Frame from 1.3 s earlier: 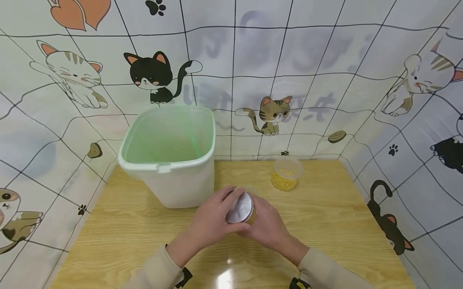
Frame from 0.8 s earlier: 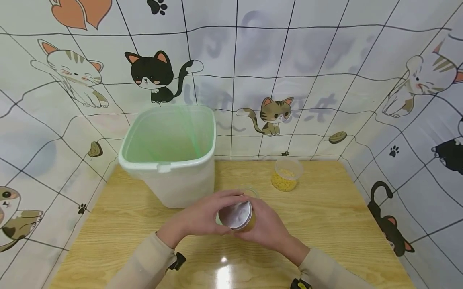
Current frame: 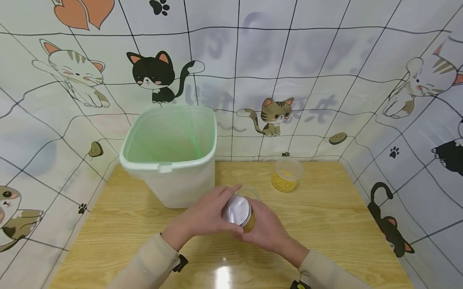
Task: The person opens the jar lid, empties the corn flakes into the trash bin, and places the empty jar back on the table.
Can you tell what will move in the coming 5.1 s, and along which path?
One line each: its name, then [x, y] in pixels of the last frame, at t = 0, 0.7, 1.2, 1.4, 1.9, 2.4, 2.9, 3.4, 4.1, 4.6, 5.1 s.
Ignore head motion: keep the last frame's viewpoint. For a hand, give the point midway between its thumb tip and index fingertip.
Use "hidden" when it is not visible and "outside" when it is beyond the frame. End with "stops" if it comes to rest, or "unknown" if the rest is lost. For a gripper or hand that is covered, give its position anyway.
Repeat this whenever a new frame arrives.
silver metal lid: [237, 211] [237, 213] [237, 213] [237, 213] [237, 213] [237, 215] [237, 215] [237, 216] [231, 211] [220, 209] [204, 223]
left hand: [245, 209] [247, 211] [246, 213] [247, 215] [246, 214] [245, 218] [248, 217] [245, 216] [241, 210] [225, 209] [210, 222]
right hand: [239, 216] [240, 215] [240, 215] [240, 216] [240, 215] [241, 217] [241, 217] [241, 218] [242, 218] [249, 217] [251, 214]

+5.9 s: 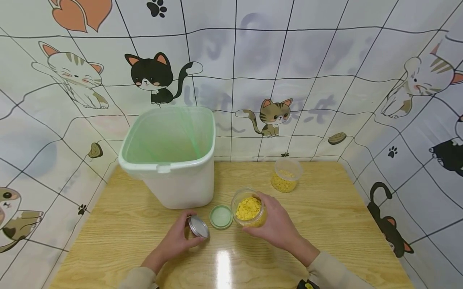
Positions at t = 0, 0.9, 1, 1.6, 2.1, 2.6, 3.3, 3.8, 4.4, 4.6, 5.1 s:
small clear jar: [250, 210] [250, 209] [250, 208] [252, 196] [252, 173] [245, 151] [224, 130] [214, 119] [207, 119] [204, 118] [201, 119]
left hand: [203, 226] [199, 229] [198, 229] [162, 214] [120, 179] [123, 149] stops
right hand: [251, 211] [250, 210] [250, 209] [254, 197] [255, 175] [248, 152] [228, 134] [220, 119] [215, 117] [214, 115] [213, 113]

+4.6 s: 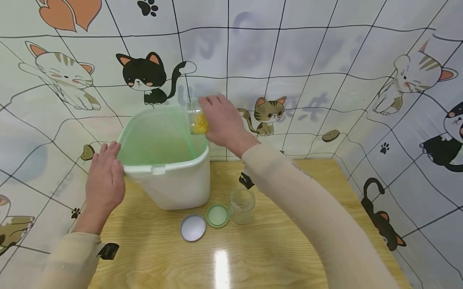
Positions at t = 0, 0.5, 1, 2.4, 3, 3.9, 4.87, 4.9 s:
small clear jar: [198, 118] [195, 119] [194, 117] [191, 116] [188, 117] [183, 120] [186, 118] [187, 118]
right hand: [208, 115] [207, 113] [207, 112] [203, 110] [199, 112] [193, 113] [196, 108] [197, 108]

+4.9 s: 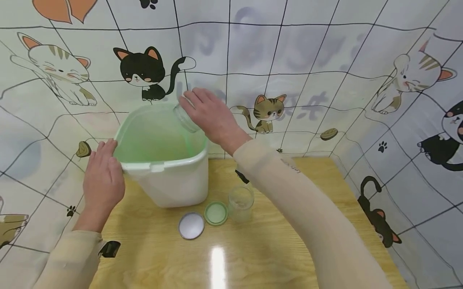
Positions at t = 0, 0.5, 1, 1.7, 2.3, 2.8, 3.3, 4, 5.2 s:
small clear jar: [187, 116] [191, 116] [211, 118] [246, 119] [267, 145] [273, 164] [273, 183] [267, 200] [265, 202]
right hand: [197, 105] [203, 107] [220, 111] [254, 120] [271, 145] [276, 166] [276, 185] [270, 204] [280, 204]

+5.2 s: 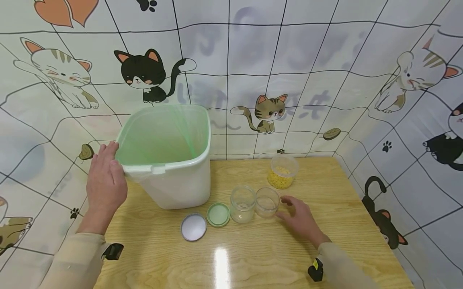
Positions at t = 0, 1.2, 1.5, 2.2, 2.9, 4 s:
left hand: [118, 151] [117, 151] [118, 151] [118, 151] [117, 151] [106, 155]
right hand: [282, 205] [287, 178] [286, 177] [286, 177] [296, 173] [290, 167]

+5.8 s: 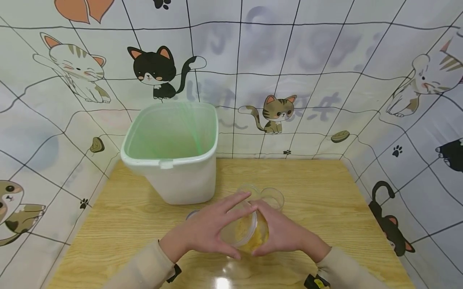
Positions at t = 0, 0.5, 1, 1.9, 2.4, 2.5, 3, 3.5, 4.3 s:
wide clear plastic jar of corn flakes: [253, 233] [251, 232] [252, 224] stops
translucent plastic lid: [239, 224] [241, 221] [243, 213] [238, 216] stops
left hand: [250, 231] [256, 226] [259, 213] [249, 216] [249, 215] [249, 217] [248, 210] [247, 219] [247, 216]
right hand: [249, 229] [247, 227] [249, 218] [250, 219] [249, 218] [249, 218] stops

